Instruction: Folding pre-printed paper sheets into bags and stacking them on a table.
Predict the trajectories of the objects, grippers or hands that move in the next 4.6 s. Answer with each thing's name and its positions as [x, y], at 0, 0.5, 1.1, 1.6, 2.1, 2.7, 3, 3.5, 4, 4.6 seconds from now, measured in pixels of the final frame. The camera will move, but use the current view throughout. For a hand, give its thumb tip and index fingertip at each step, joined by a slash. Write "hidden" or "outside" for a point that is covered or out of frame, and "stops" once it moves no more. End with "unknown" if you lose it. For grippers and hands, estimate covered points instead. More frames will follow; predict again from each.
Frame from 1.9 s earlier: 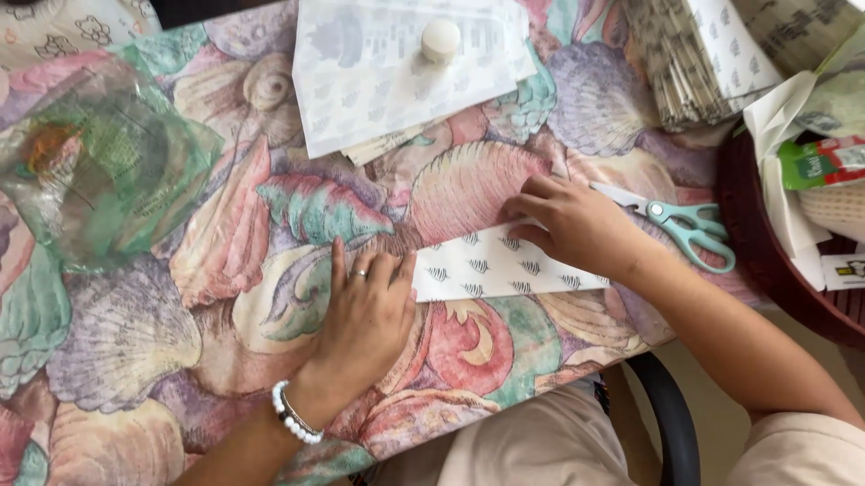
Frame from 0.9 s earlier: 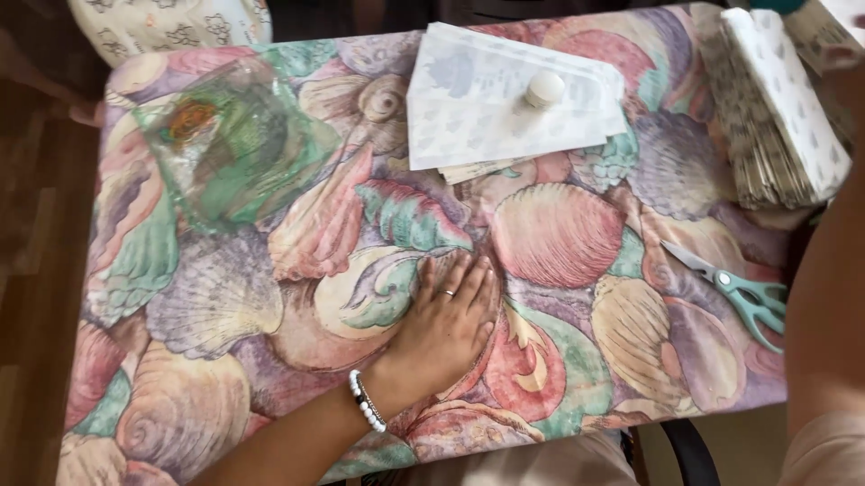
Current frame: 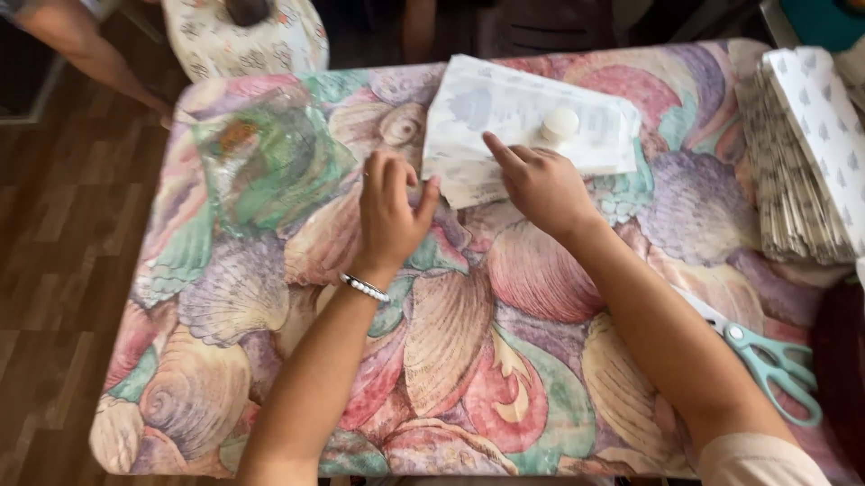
white leaf-print paper sheet: [520, 132] [518, 128] [515, 130] [520, 129] [523, 128] [522, 129] [478, 159] [456, 175] [415, 221] [466, 235]
small white jar: [560, 126] [560, 126] [560, 126] [560, 126] [560, 126] [560, 126] [560, 126] [531, 133] [550, 128] [550, 128]
left hand: [441, 176]/[416, 181] [463, 184]/[464, 185] [456, 179]/[460, 188] [440, 146]/[446, 142] [453, 170]/[452, 186] [464, 140]/[450, 136] [364, 123]/[400, 123] [395, 174]/[399, 164] [350, 260]/[353, 229] [368, 248]/[371, 242]
right hand: [509, 165]/[487, 135] [510, 154]/[501, 153] [504, 174]/[495, 163] [507, 148]/[512, 147] [514, 146]/[519, 140] [508, 150]/[514, 130] [464, 216]/[464, 198] [522, 134]/[515, 96] [496, 237]/[555, 130] [559, 257]/[616, 184]

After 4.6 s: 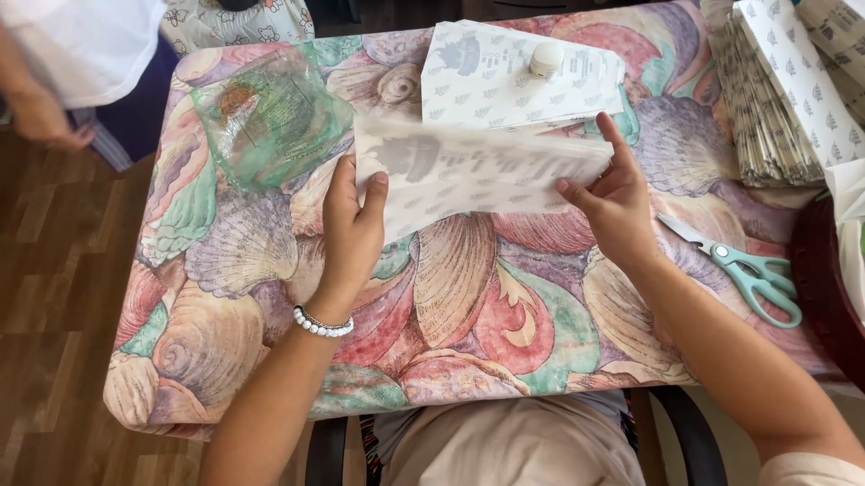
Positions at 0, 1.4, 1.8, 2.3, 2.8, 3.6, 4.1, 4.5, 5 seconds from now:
white leaf-print paper sheet: [470, 173] [482, 165] [471, 168] [478, 168] [485, 154] [488, 164] [485, 160] [489, 160] [499, 162]
left hand: [384, 167]/[385, 164] [412, 172]/[410, 160] [394, 172]/[393, 161] [394, 171]/[388, 183] [392, 148]/[394, 157] [407, 171]/[406, 145] [403, 169]/[402, 159] [409, 168]/[407, 147] [412, 175]/[414, 178]
right hand: [558, 188]/[608, 114] [561, 187]/[633, 108] [551, 197]/[617, 114] [561, 189]/[619, 124] [566, 184]/[638, 120] [563, 187]/[623, 122] [566, 186]/[622, 122] [559, 187]/[612, 127] [532, 112]/[539, 92]

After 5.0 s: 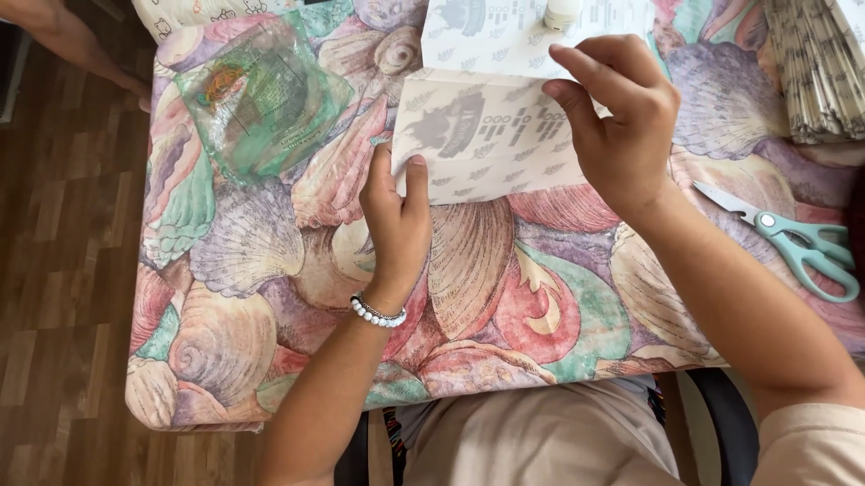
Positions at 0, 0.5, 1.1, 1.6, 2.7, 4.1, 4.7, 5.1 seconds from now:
white leaf-print paper sheet: [514, 138] [506, 138] [542, 265] [533, 256] [530, 257] [535, 266] [543, 260] [544, 257]
left hand: [416, 158]/[418, 161] [419, 159]/[418, 149] [440, 241]/[400, 185] [443, 195]/[444, 195] [445, 191]/[453, 196] [462, 218]/[484, 195] [466, 223]/[487, 189] [461, 230]/[489, 187]
right hand: [550, 76]/[558, 51] [539, 76]/[542, 74] [531, 180]/[528, 179] [514, 185]/[519, 186] [526, 197]/[517, 199] [533, 196]/[511, 204] [603, 187]/[590, 195] [603, 201]/[584, 198]

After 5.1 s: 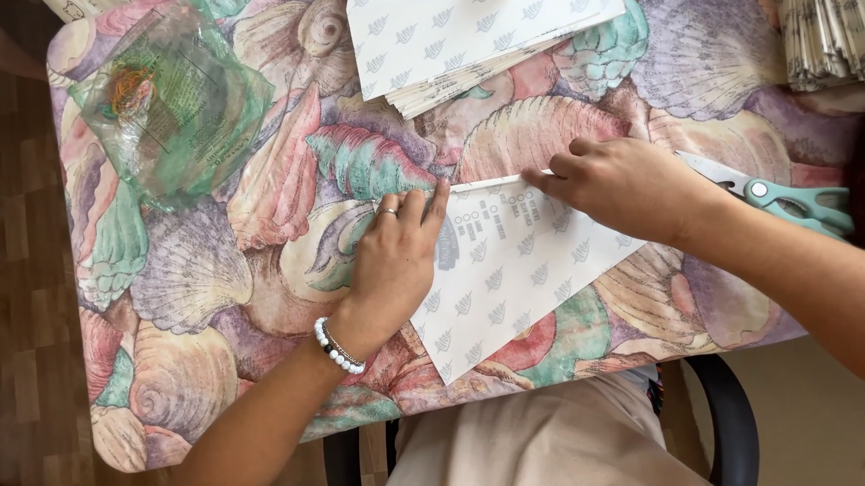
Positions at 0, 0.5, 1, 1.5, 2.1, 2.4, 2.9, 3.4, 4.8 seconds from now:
left hand: [419, 234]/[443, 184] [421, 235]/[450, 188] [426, 222]/[459, 193] [460, 216]/[487, 179] [471, 223]/[506, 179] [473, 222]/[507, 180] [493, 212]/[513, 183] [494, 212]/[529, 170] [403, 237]/[416, 199]
right hand: [572, 188]/[550, 185] [568, 193]/[527, 185] [570, 194]/[511, 184] [583, 175]/[578, 177] [578, 188]/[571, 184] [583, 186]/[585, 188] [598, 183]/[598, 184] [599, 177]/[549, 167] [563, 198]/[538, 173]

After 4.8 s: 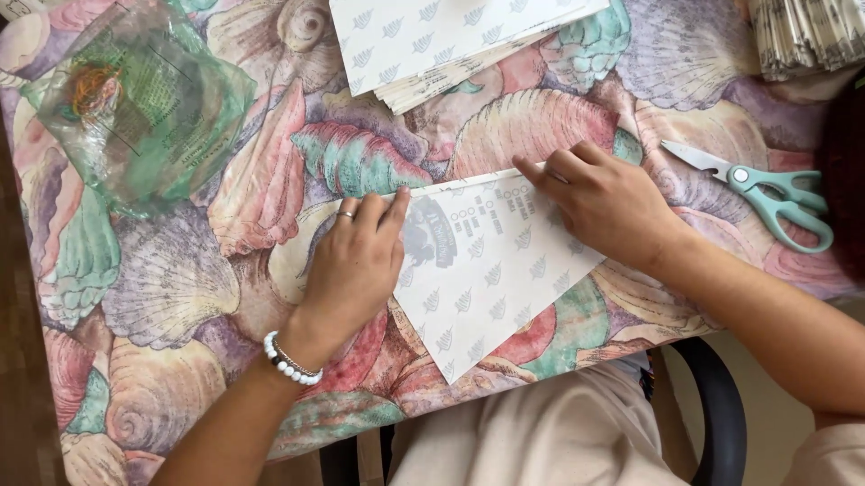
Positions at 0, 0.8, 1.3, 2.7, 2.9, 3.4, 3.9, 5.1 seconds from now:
white leaf-print paper sheet: [489, 259] [500, 247] [507, 253] [476, 131] [560, 171] [526, 211] [515, 200] [532, 216]
left hand: [394, 235]/[405, 196] [531, 204]/[522, 138] [528, 204]/[506, 150] [407, 227]/[394, 153] [334, 225]/[358, 154] [406, 202]/[407, 173] [395, 201]/[403, 191] [426, 278]/[434, 271]
right hand: [552, 189]/[526, 166] [689, 221]/[671, 196] [677, 215]/[666, 187] [566, 178]/[552, 85] [639, 176]/[578, 97] [537, 159]/[475, 149] [497, 317]/[484, 302] [483, 275]/[481, 269]

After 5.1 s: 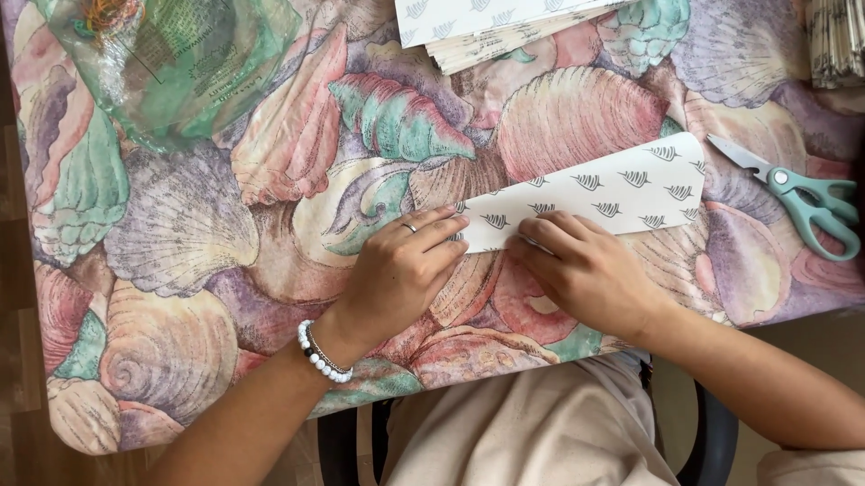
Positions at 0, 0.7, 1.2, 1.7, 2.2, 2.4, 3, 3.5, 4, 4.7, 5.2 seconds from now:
left hand: [462, 250]/[468, 244] [450, 249]/[466, 241] [420, 249]/[488, 232] [433, 247]/[485, 234] [420, 254]/[485, 236] [406, 267]/[493, 238] [475, 272]/[515, 254] [488, 254]/[507, 242] [483, 255]/[501, 247] [484, 253]/[495, 251] [481, 250]/[493, 247]
right hand: [522, 252]/[518, 247] [592, 245]/[586, 237] [620, 244]/[609, 230] [520, 250]/[507, 211] [501, 228]/[493, 192] [594, 185]/[585, 173] [628, 249]/[604, 233] [638, 246]/[634, 230] [653, 235]/[639, 229] [597, 253]/[588, 210] [532, 235]/[510, 193]

